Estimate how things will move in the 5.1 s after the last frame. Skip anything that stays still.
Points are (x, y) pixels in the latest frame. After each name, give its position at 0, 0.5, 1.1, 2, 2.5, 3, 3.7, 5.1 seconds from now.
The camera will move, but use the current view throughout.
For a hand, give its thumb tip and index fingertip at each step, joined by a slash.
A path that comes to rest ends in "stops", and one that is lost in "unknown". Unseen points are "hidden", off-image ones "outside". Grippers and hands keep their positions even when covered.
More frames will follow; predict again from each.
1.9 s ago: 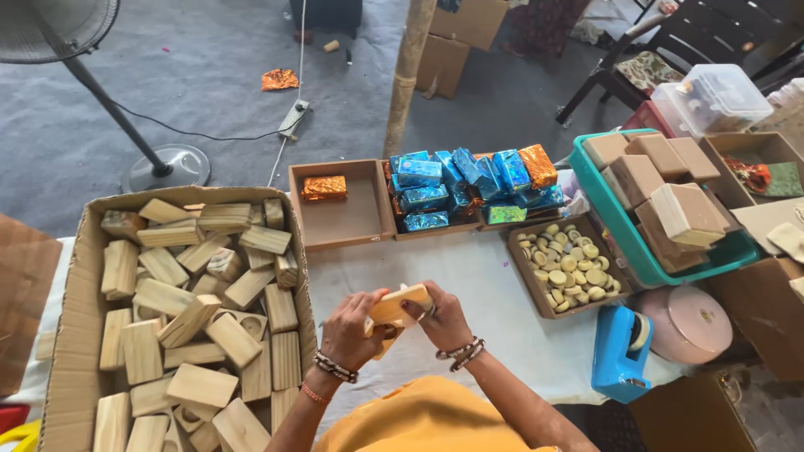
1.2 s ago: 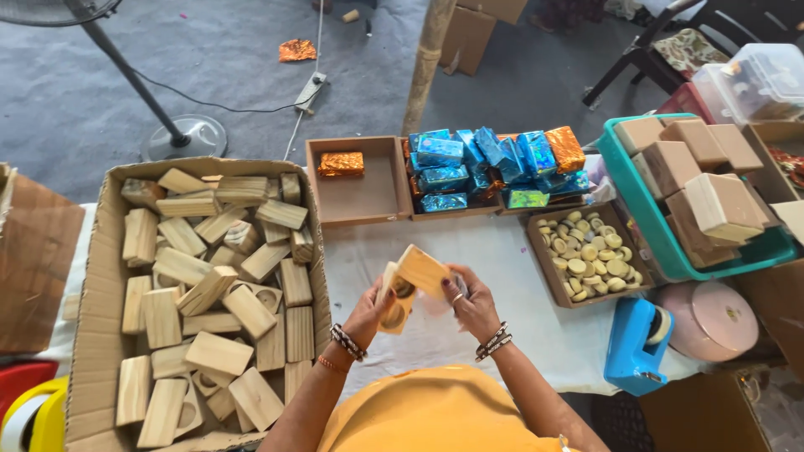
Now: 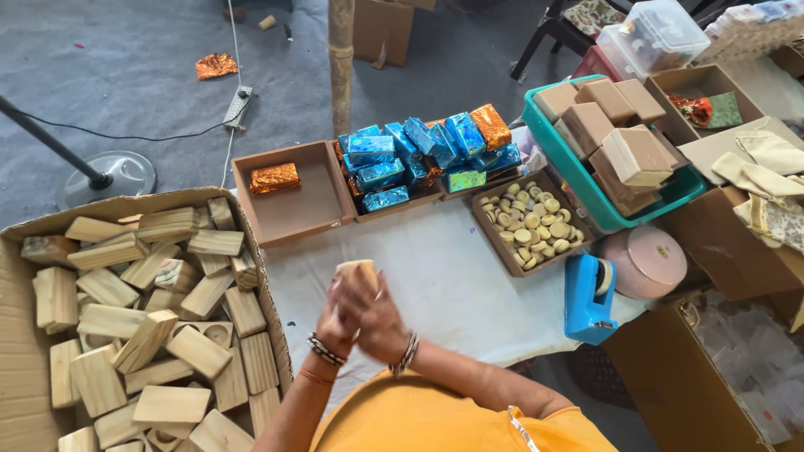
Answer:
wooden box with swivel lid: (358, 282) (367, 293) (404, 323) (367, 303) (366, 286) (369, 299) (383, 310) (398, 308)
small pale pink sanding cloth: (353, 320) (375, 323) (456, 340) (404, 293) (356, 320) (381, 320) (371, 307) (400, 270)
left hand: (339, 288)/(353, 271) (352, 287)/(385, 283) (406, 317)/(412, 307) (363, 294)/(366, 289) (354, 286)/(373, 278) (357, 287)/(376, 285) (371, 292)/(387, 283) (394, 296)/(399, 278)
right hand: (346, 316)/(334, 289) (372, 255)/(371, 237) (432, 290)/(426, 296) (395, 307)/(387, 290) (368, 314)/(355, 297) (397, 316)/(378, 300) (378, 280)/(367, 268) (400, 245)/(394, 254)

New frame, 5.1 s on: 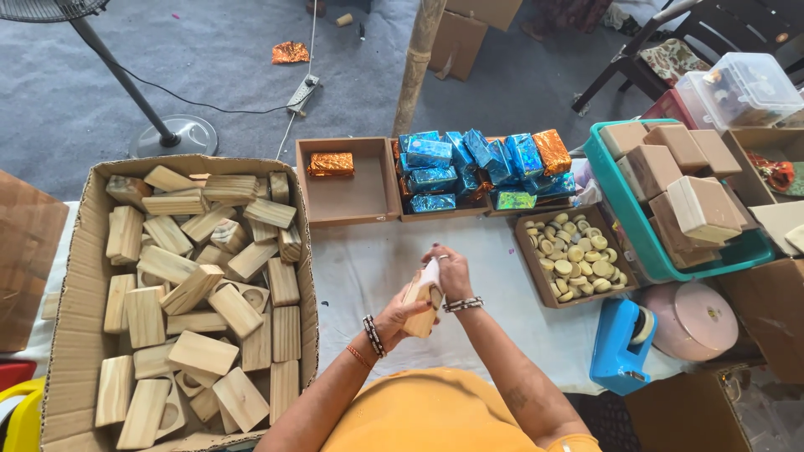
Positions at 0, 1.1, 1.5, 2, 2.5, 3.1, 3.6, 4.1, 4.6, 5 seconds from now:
wooden box with swivel lid: (422, 308) (421, 310) (416, 287) (407, 285) (417, 300) (413, 311) (413, 308) (419, 303) (412, 307) (406, 277)
small pale pink sanding cloth: (430, 272) (427, 281) (403, 313) (414, 292) (439, 271) (415, 296) (421, 267) stops
left hand: (422, 295)/(428, 279) (419, 290)/(424, 282) (404, 277)/(424, 274) (397, 272)/(420, 274) (414, 280)/(419, 279) (404, 278)/(417, 273) (404, 284)/(411, 274) (410, 276)/(422, 272) (408, 277)/(418, 275) (403, 274)/(418, 268)
right hand: (435, 248)/(427, 256) (430, 261)/(422, 261) (406, 300)/(398, 287) (411, 297)/(412, 277) (449, 247)/(442, 246) (411, 271)/(408, 263) (425, 268)/(416, 256) (428, 255)/(414, 258) (417, 269)/(411, 269) (402, 300)/(393, 283)

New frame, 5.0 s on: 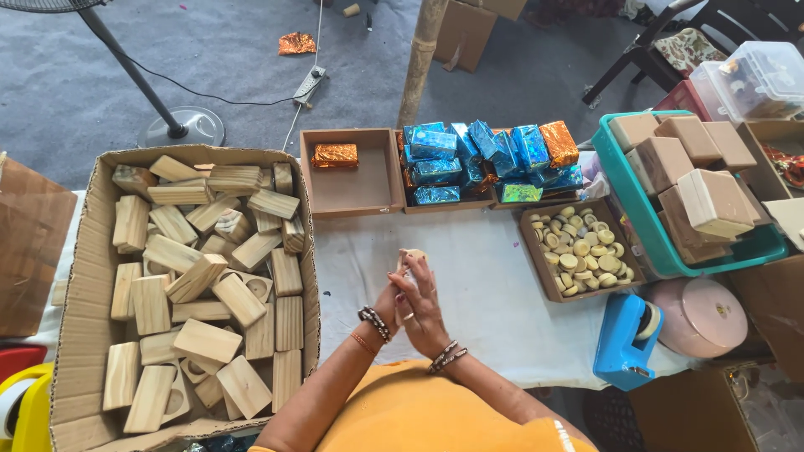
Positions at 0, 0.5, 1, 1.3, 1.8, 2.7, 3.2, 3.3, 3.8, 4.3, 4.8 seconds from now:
wooden box with swivel lid: (408, 270) (422, 296) (407, 286) (414, 282) (409, 290) (416, 281) (422, 292) (426, 290) (427, 295) (409, 291) (401, 285)
small pale pink sanding cloth: (426, 260) (429, 259) (411, 282) (428, 280) (429, 280) (432, 278) (424, 271) (432, 257) (427, 262) (414, 274) (399, 288)
left hand: (405, 267)/(421, 261) (412, 275)/(432, 280) (402, 265)/(415, 254) (414, 269)/(421, 260) (405, 262)/(416, 251) (413, 273)/(417, 268) (409, 273)/(434, 280) (412, 274)/(436, 284) (421, 276)/(435, 284) (406, 268)/(410, 264) (392, 260)/(406, 260)
right hand: (404, 292)/(395, 275) (427, 242)/(421, 235) (407, 278)/(398, 256) (430, 246)/(421, 233) (413, 275)/(405, 255) (449, 261)/(440, 256) (424, 246)/(414, 239) (434, 236)/(421, 236) (435, 241)/(427, 238) (413, 270)/(400, 258) (403, 280)/(397, 259)

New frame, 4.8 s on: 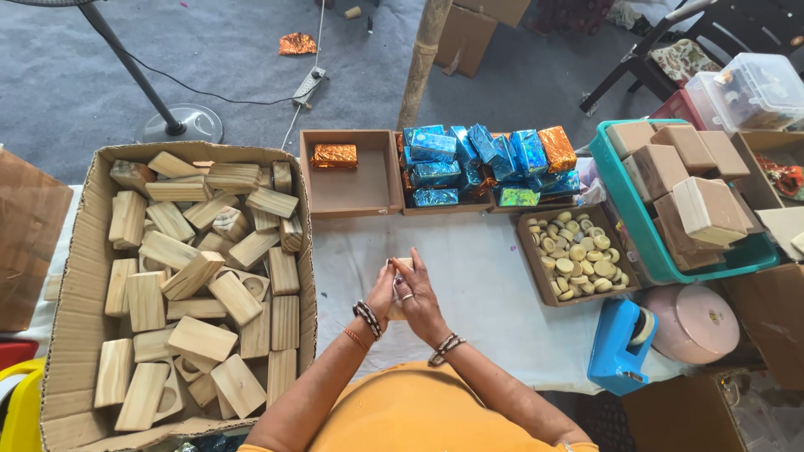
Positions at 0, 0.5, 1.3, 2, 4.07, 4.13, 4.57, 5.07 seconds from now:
wooden box with swivel lid: (400, 286) (402, 293) (405, 297) (428, 346) (365, 382) (361, 379) (368, 371) (451, 303)
small pale pink sanding cloth: (398, 289) (408, 269) hidden hidden (493, 312) stops
left hand: (391, 261)/(405, 262) (395, 263)/(408, 264) (408, 273)/(413, 276) (429, 370)/(450, 316) (390, 374)/(385, 358) (387, 375)/(380, 358) (398, 371)/(385, 346) (475, 313)/(464, 286)
right hand: (402, 281)/(397, 260) (416, 274)/(413, 252) (472, 364)/(477, 365) (429, 325)/(416, 317) unknown

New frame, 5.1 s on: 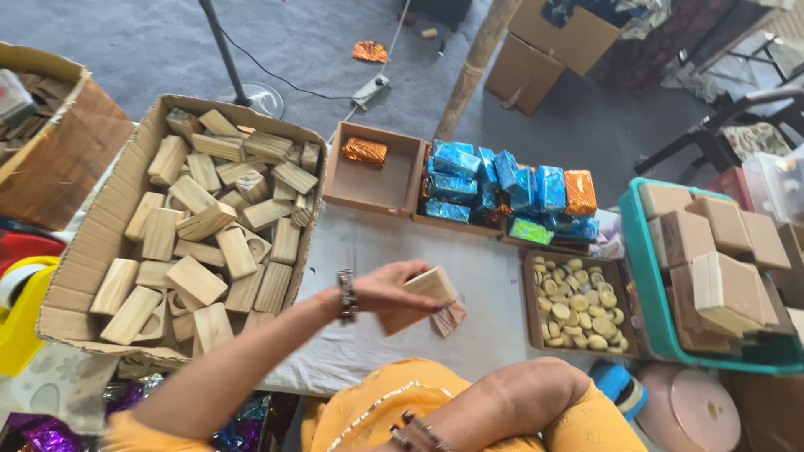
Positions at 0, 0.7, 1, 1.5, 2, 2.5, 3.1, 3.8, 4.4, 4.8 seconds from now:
wooden box with swivel lid: (417, 300) (423, 296) (404, 293) (458, 305) (450, 304) (447, 278) (455, 290) (451, 287) (441, 296) (429, 294)
small pale pink sanding cloth: (450, 319) (447, 304) (446, 300) (470, 263) (472, 264) (486, 279) (499, 276) (512, 271) stops
left hand: (435, 314)/(437, 289) (416, 270)/(430, 277) (396, 268)/(410, 274) (454, 273)/(466, 274) (447, 269)/(459, 271) (438, 264)/(419, 254) (449, 282)/(446, 278) (446, 287)/(429, 261) (433, 280)/(450, 287) (424, 277)/(438, 290)
right hand: outside (431, 324)/(433, 304) (442, 311)/(441, 300) (472, 251)/(462, 255) (462, 265)/(461, 251) (473, 276)/(466, 272) (495, 277)/(487, 268) (466, 294)/(466, 287) (486, 285)/(497, 268) (547, 301)/(552, 288)

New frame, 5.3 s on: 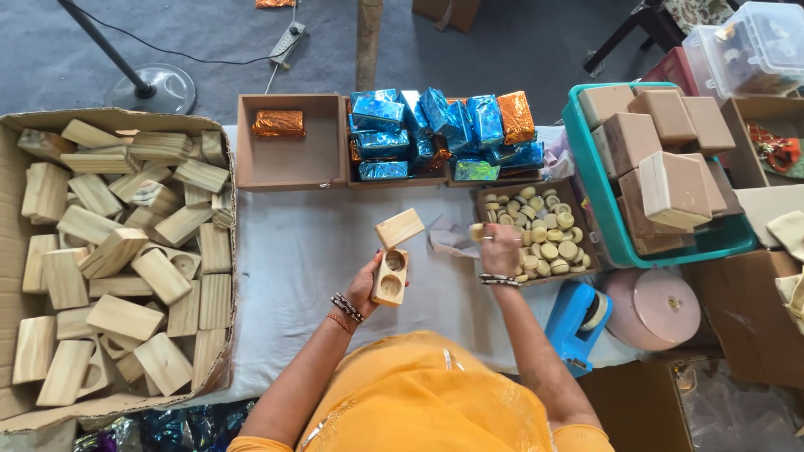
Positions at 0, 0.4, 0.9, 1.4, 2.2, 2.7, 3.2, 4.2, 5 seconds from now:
wooden box with swivel lid: (392, 266) (393, 266) (398, 270) (414, 252) (402, 269) (389, 262) (387, 263) (382, 254) (377, 262)
small round wooden cap: (476, 232) (396, 261) (398, 262) (401, 262) (404, 261) (390, 255) (388, 256) (382, 246) hidden
left hand: (380, 251)/(399, 256) (379, 250)/(402, 251) (386, 254)/(406, 256) (411, 265)/(398, 240) (389, 251)/(409, 253) (375, 248)/(396, 250) (371, 248)/(391, 248) (363, 240)/(385, 238) (361, 240)/(382, 241)
right hand: (484, 230)/(486, 230) (413, 257)/(414, 248) (404, 271)/(408, 258) (426, 257)/(407, 260) (408, 257)/(410, 254) (476, 234)/(475, 229) (520, 253)/(526, 247) (385, 287)/(381, 280) (385, 269)/(392, 266)

